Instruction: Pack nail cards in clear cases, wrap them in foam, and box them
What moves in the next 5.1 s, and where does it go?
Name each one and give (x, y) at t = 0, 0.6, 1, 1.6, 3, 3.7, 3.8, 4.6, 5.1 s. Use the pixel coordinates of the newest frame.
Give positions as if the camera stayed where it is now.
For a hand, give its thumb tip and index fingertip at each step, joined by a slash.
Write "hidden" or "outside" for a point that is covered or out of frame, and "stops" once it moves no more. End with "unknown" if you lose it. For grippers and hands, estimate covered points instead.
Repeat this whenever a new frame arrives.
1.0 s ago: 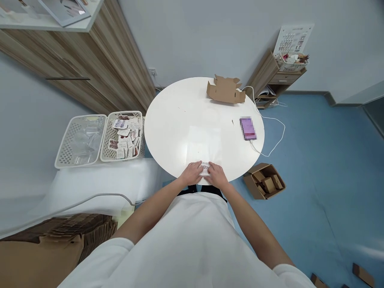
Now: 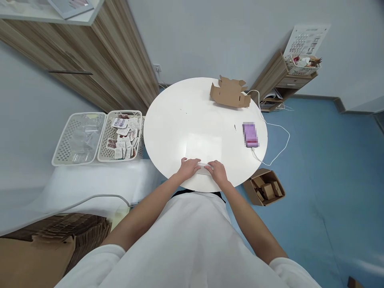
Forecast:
white foam wrapping sheet: (203, 154) (201, 158) (200, 159) (199, 162) (202, 156) (203, 151) (205, 150) (201, 150) (196, 155)
left hand: (199, 167)/(200, 163) (196, 166)/(200, 162) (198, 179)/(200, 169) (197, 171)/(198, 168) (199, 167)/(203, 162) (210, 166)/(212, 158) (212, 166)/(214, 159) (203, 172)/(206, 163) (192, 160)/(183, 159)
right hand: (206, 166)/(207, 166) (212, 163)/(210, 163) (205, 179)/(203, 170) (202, 171)/(203, 171) (216, 164)/(225, 162) (216, 150)/(217, 151) (217, 150)/(218, 150) (210, 161)/(210, 152) (206, 165)/(206, 157)

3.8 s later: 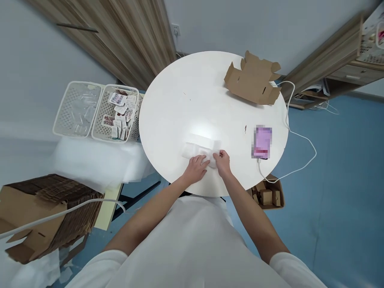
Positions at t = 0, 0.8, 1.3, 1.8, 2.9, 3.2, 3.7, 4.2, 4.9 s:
white foam wrapping sheet: (201, 150) (197, 149) (191, 153) (197, 153) (198, 153) (198, 154) (194, 165) (198, 155) (198, 155)
left hand: (205, 170)/(209, 162) (192, 175)/(198, 165) (183, 159)/(176, 153) (193, 166)/(191, 167) (195, 165)/(198, 157) (196, 165)/(200, 156) (189, 177)/(197, 169) (193, 158)/(191, 149) (191, 157)/(189, 155)
right hand: (214, 154)/(215, 154) (203, 163)/(206, 153) (198, 168)/(200, 158) (196, 167)/(199, 156) (197, 170)/(198, 160) (199, 169)/(196, 161) (195, 181)/(194, 173) (203, 154)/(204, 153) (200, 166)/(201, 160)

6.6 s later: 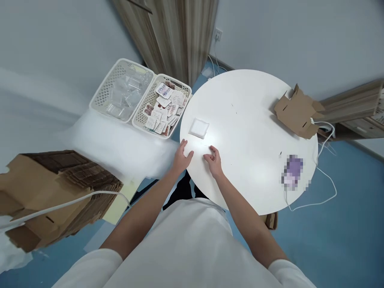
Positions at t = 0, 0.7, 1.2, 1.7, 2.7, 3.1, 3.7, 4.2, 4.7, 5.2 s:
brown cardboard mailer box: (39, 196) (39, 196) (41, 197) (51, 192) (43, 202) (93, 193) (180, 180) (240, 187) (236, 177) (237, 168)
left hand: (192, 152)/(188, 141) (140, 202)/(139, 193) (75, 219)/(68, 211) (72, 222)/(63, 211) (52, 242)/(67, 228) (87, 239)/(100, 229) (156, 215)/(112, 196) (214, 202)/(210, 194) (213, 186)/(207, 178) (207, 183)/(215, 180)
right hand: (207, 156)/(211, 148) (168, 188)/(165, 184) (70, 211)/(59, 205) (71, 184)/(78, 185) (44, 208)/(63, 178) (95, 180)/(102, 174) (204, 187)/(204, 179) (265, 199)/(263, 189) (261, 186)/(258, 181) (260, 177)/(259, 174)

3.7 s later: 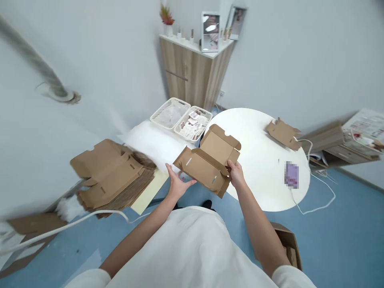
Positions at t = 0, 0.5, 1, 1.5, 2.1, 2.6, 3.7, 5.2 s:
brown cardboard mailer box: (210, 160) (252, 175) (247, 171) (246, 165) (245, 163) (244, 163) (235, 162) (239, 161)
left hand: (195, 180)/(167, 164) (233, 181)/(228, 180) (230, 174)/(224, 173) (225, 175)/(231, 173) (236, 175)/(246, 161) (236, 175)/(245, 162) (225, 165)/(223, 162) (227, 162)/(226, 161)
right hand: (228, 160)/(227, 159) (272, 181)/(269, 177) (267, 174)/(264, 173) (265, 171)/(264, 170) (263, 166)/(263, 163) (245, 182)/(249, 163) (231, 183)/(237, 163) (240, 184)/(244, 163)

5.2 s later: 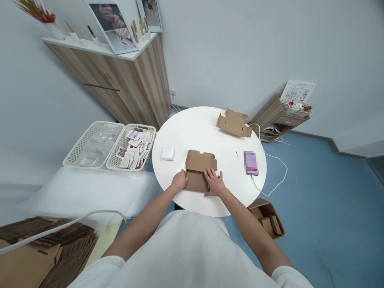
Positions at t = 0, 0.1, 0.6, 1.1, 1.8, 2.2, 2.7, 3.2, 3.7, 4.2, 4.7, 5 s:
brown cardboard mailer box: (200, 170) (200, 170) (203, 168) (205, 169) (205, 170) (207, 173) (208, 172) (208, 172) (212, 164) stops
left hand: (186, 178)/(185, 176) (185, 178)/(185, 176) (198, 191)/(194, 167) (199, 189)/(195, 166) (201, 191)/(196, 168) (202, 196)/(198, 171) (203, 194)/(197, 171) (195, 188)/(193, 184) (201, 178)/(199, 175) (174, 168)/(166, 164) (162, 157)/(159, 154) (164, 161)/(163, 159)
right hand: (205, 197)/(204, 172) (205, 197)/(204, 171) (211, 191)/(208, 167) (223, 182)/(228, 175) (218, 181)/(219, 180) (220, 186)/(220, 187) (218, 185)/(220, 188) (224, 187)/(223, 185) (226, 179)/(224, 178) (217, 172)/(218, 165) (174, 156)/(177, 155) (174, 162)/(175, 159)

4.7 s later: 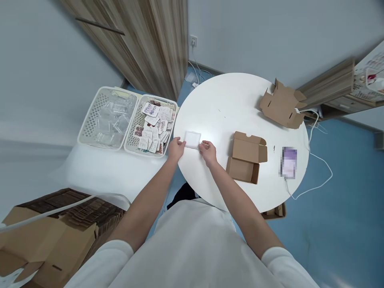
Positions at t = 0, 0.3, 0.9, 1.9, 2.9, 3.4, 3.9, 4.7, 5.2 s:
white foam wrapping sheet: (192, 140) (193, 143) (221, 165) (243, 169) (236, 169) (236, 169) hidden hidden hidden
brown cardboard mailer box: (247, 158) (247, 158) (247, 158) (247, 158) (242, 163) (240, 164) (238, 167) (235, 172) (237, 178)
left hand: (185, 142)/(182, 138) (187, 148)/(186, 145) (211, 170)/(212, 164) (244, 180)/(241, 174) (231, 160)/(233, 151) (228, 161)/(233, 148) (222, 162)/(227, 157) (220, 182)/(227, 171) (224, 176)/(225, 171)
right hand: (200, 145)/(202, 142) (200, 152)/(201, 148) (226, 177)/(228, 173) (248, 178)/(246, 173) (263, 170)/(261, 162) (259, 172)/(261, 160) (262, 183)/(258, 170) (246, 192)/(249, 182) (263, 190)/(253, 183)

